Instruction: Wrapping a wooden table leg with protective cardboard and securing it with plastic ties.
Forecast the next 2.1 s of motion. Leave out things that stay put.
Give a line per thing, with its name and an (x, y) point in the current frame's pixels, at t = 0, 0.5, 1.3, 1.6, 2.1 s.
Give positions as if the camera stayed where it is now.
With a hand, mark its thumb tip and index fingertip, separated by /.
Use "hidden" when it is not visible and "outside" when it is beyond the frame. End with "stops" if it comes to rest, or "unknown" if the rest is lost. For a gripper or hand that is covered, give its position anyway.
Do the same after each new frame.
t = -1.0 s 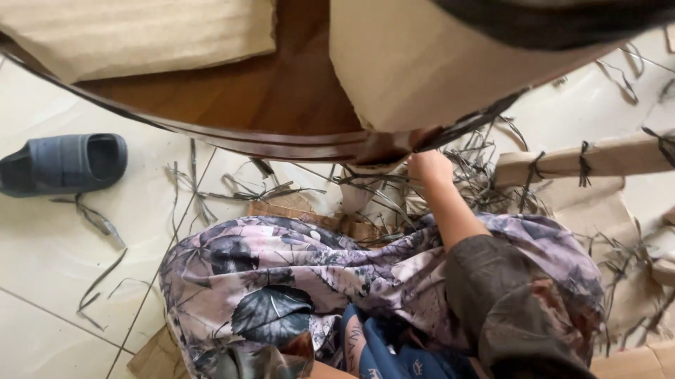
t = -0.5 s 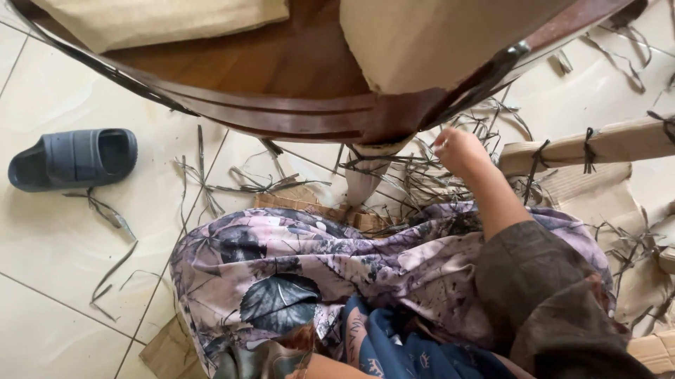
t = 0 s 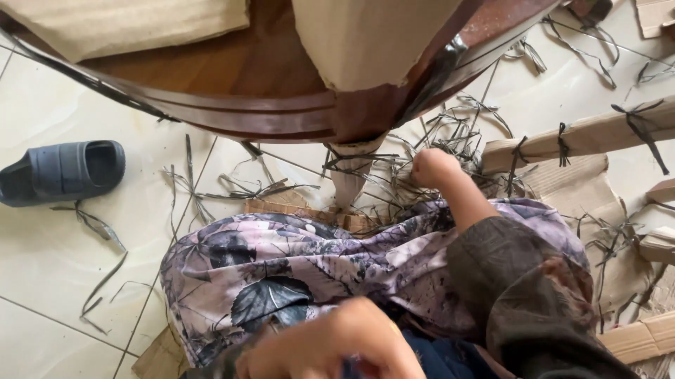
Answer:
thin black plastic tie: (413, 158) (436, 125) (361, 165) (361, 192) (352, 198)
left hand: outside (297, 164)/(292, 148) (319, 183)/(321, 185) (349, 212)/(351, 211) (349, 192)/(360, 188)
right hand: (422, 174)/(419, 178) (448, 132)/(448, 127) (387, 167)/(388, 167) (366, 198)/(366, 197) (350, 207)/(346, 203)

